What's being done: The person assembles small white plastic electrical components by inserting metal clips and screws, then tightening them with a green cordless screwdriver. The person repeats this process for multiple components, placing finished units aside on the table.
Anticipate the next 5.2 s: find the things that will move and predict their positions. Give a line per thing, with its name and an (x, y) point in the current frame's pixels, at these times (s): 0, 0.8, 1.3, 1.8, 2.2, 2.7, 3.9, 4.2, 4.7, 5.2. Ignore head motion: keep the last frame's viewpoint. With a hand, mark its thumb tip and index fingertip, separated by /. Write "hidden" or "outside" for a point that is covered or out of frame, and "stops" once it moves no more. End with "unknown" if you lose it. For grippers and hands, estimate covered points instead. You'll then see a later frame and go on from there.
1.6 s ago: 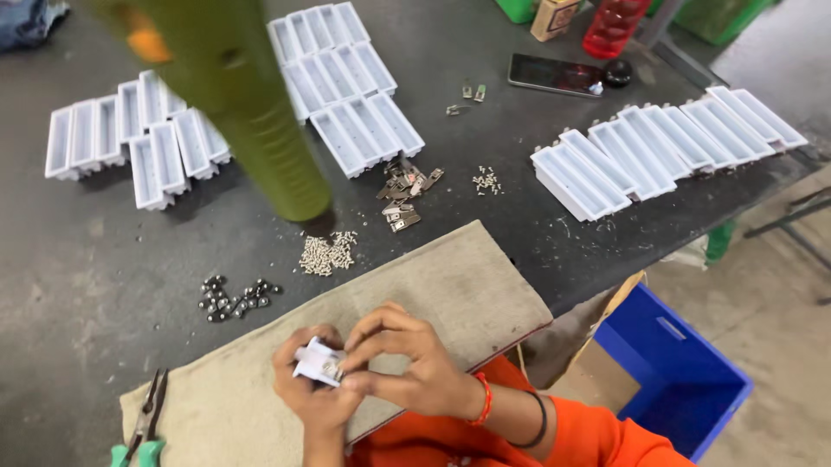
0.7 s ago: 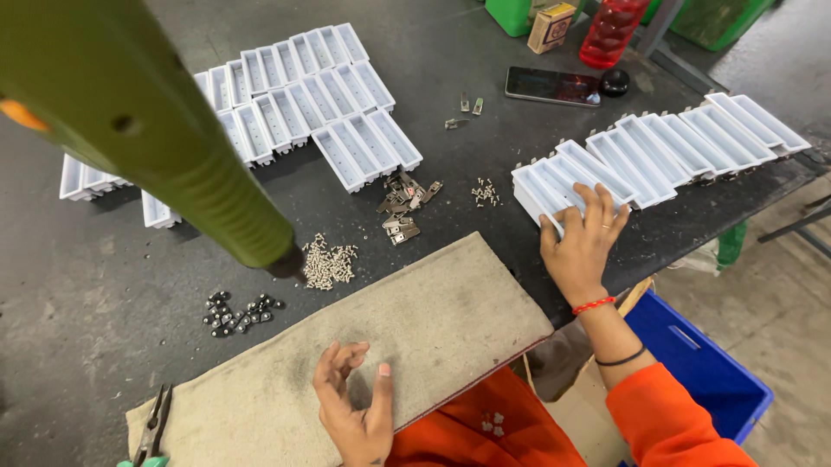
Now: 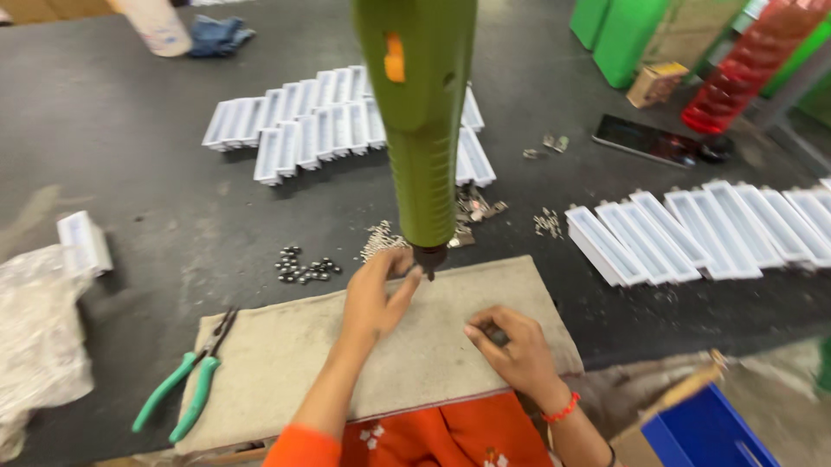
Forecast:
green electric screwdriver: (418, 110) (418, 110) (418, 110) (418, 110) (418, 110) (394, 116) (423, 218) (425, 215) (422, 223) (424, 226)
white plastic housing: (409, 142) (465, 124) (380, 182) (441, 294) (427, 299) stops
left hand: (414, 276)/(403, 256) (479, 138)/(473, 130) (347, 161)/(358, 175) (416, 241)/(422, 257) (368, 232)/(371, 231) (318, 214)/(318, 209) (320, 217)/(316, 214) (316, 204)/(316, 201) (322, 212)/(322, 209) (323, 210)/(324, 208)
right hand: (470, 331)/(476, 325) (499, 244)/(507, 244) (498, 274)/(506, 272) (491, 290)/(495, 284) (461, 288)/(462, 288) (372, 117)/(375, 123) (400, 212)/(405, 199) (405, 207)/(407, 199) (396, 218)/(398, 205) (401, 217)/(400, 209)

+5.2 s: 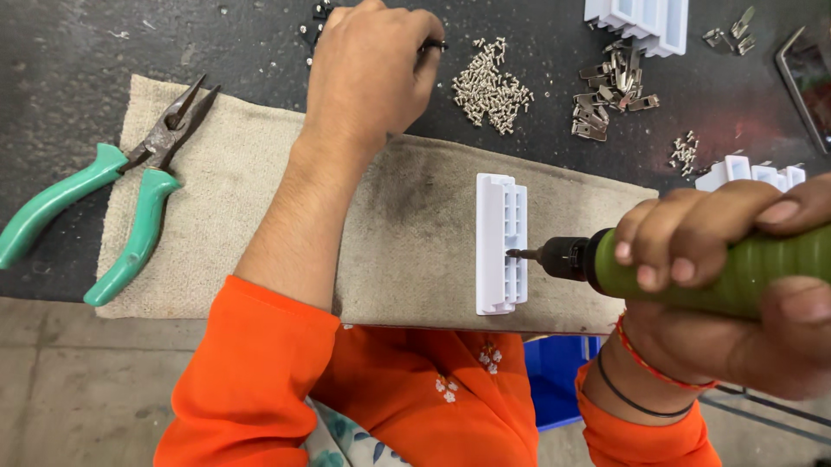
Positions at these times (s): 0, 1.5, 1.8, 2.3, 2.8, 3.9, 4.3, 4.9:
green electric screwdriver: (734, 269) outside (825, 336) (819, 316) (830, 330) (808, 320) (808, 314) outside
white plastic housing: (501, 244) (504, 265) (506, 265) (512, 260) (511, 269) (524, 254) (528, 253) (532, 256)
small black plastic clamp: (432, 45) (579, 319) (571, 318) (567, 309) (557, 323) (559, 300) (558, 297) (556, 305)
left hand: (430, 46)/(431, 41) (557, 340)/(574, 319) (558, 333)/(565, 319) (555, 322)/(561, 309) (571, 353)/(543, 285) (578, 360)/(526, 261) (580, 358)/(525, 258) (577, 363)/(522, 266)
right hand: (796, 287)/(759, 238) outside outside outside outside outside outside outside

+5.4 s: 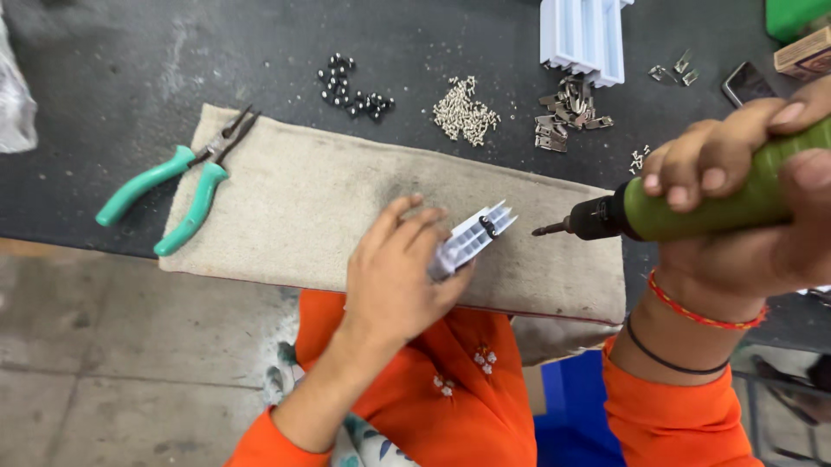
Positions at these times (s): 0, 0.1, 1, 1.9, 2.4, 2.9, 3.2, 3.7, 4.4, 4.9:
green electric screwdriver: (747, 188) (768, 195) outside outside outside outside stops
white plastic housing: (473, 237) (470, 245) (519, 231) (519, 219) (508, 243) (507, 242) (505, 243) (485, 234) (468, 239) (474, 236)
left hand: (459, 268)/(443, 235) (467, 269)/(458, 228) (540, 235)/(528, 204) (538, 228)/(530, 191) (535, 250)/(518, 216) (530, 252)/(518, 215) (532, 251)/(518, 213) (516, 246)/(497, 201) (498, 251)/(477, 208) (503, 248)/(484, 203)
right hand: (786, 171)/(762, 151) (818, 183)/(790, 161) outside (824, 199)/(805, 160) (680, 241)/(673, 196) (553, 273)/(551, 238) (552, 255)/(547, 226) (572, 164)/(571, 153) (526, 169)/(538, 134) (530, 237)/(534, 223)

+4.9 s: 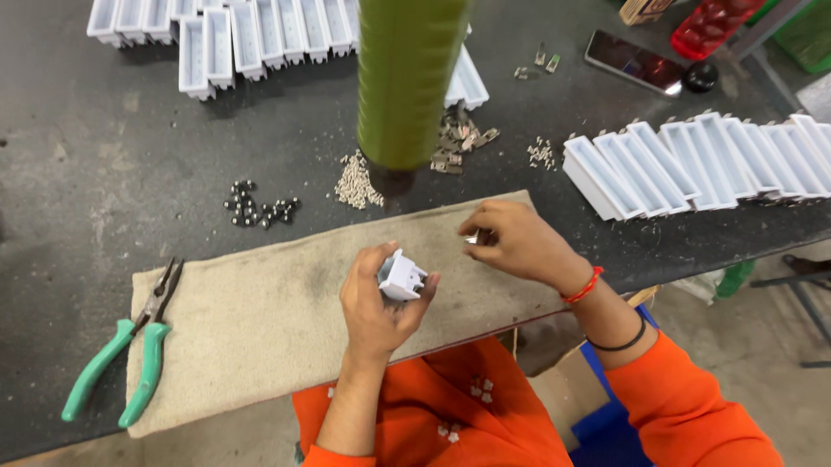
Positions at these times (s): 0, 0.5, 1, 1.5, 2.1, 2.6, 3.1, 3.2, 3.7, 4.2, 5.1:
white plastic housing: (401, 276) (408, 269) (417, 261) (415, 262) (418, 267) (436, 232) (443, 231) (444, 233) (446, 232) (423, 258) (426, 252)
metal spring clip: (475, 237) (472, 232) (433, 260) (427, 260) (426, 272) (445, 236) (454, 233) (454, 233) (455, 233) (432, 261) hidden
small silver screw: hidden hidden hidden hidden hidden hidden hidden hidden (486, 208) (435, 250) hidden
left hand: (436, 275)/(394, 245) (435, 258)/(402, 237) (447, 269)/(411, 230) (439, 273)/(410, 228) (456, 264)/(417, 230) (468, 233)/(434, 205) (476, 231)/(439, 201) (477, 232)/(441, 202) (481, 234)/(444, 201) (455, 258)/(421, 223) (457, 256)/(421, 218)
right hand: (470, 250)/(468, 236) (478, 244)/(474, 224) (437, 283)/(441, 251) (429, 279)/(437, 250) (457, 198)/(450, 194) (423, 176)/(417, 170) (428, 173)/(423, 167) (444, 176)/(440, 169) (495, 217)/(489, 202) (453, 259)/(442, 243) (447, 249)/(445, 241)

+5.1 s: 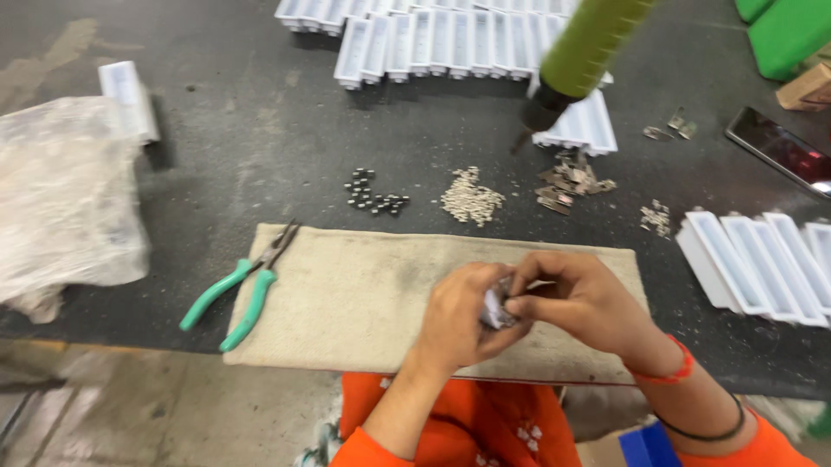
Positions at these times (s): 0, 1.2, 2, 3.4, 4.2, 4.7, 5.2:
green electric screwdriver: (584, 49) (784, 322) (745, 298) (816, 200) stops
white plastic housing: (497, 305) (503, 307) (513, 294) (523, 337) (525, 407) (518, 401) (492, 308)
metal spring clip: hidden (512, 313) (522, 298) (538, 345) (543, 418) (517, 443) hidden
small silver screw: hidden (514, 315) (527, 296) hidden hidden hidden hidden
left hand: (528, 319)/(504, 270) (534, 319)/(510, 268) (551, 306)/(519, 254) (564, 331)/(524, 296) (569, 426)/(522, 361) (594, 457)/(543, 395) (537, 317)/(501, 270)
right hand: (519, 307)/(518, 298) outside/(780, 307) (794, 310)/(756, 282) (671, 335)/(681, 316) (547, 442)/(596, 442) (544, 366)/(507, 347) (630, 310)/(640, 292)

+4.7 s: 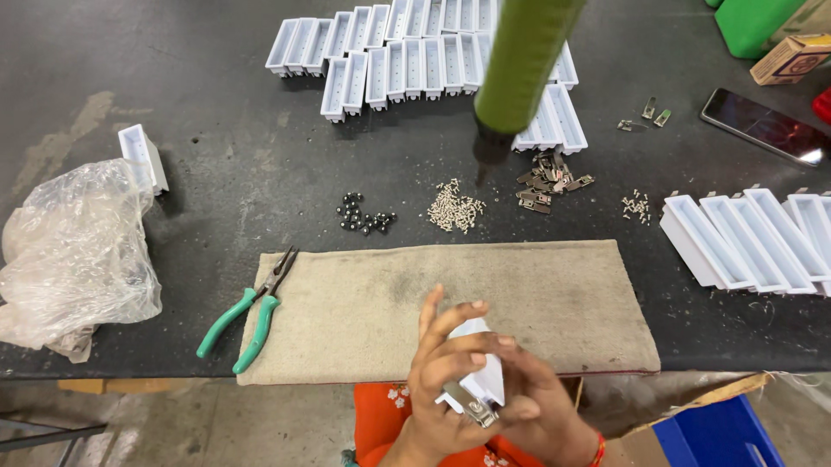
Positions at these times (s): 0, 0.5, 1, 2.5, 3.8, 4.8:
green electric screwdriver: (522, 67) (522, 67) (644, 139) (630, 110) (502, 58) (502, 58)
white plastic housing: (475, 371) (446, 291) (449, 271) (454, 277) (462, 286) (475, 276)
metal spring clip: hidden hidden hidden hidden (525, 215) (512, 267)
left hand: (533, 408)/(477, 354) (489, 294)/(450, 256) (484, 274)/(446, 238) (493, 277)/(449, 247) (501, 285)/(460, 257) (514, 278)/(471, 244)
right hand: (505, 340)/(475, 329) (562, 275)/(567, 257) (510, 189)/(535, 152) (529, 204)/(522, 162) (523, 222)/(519, 211) (521, 283)/(526, 271)

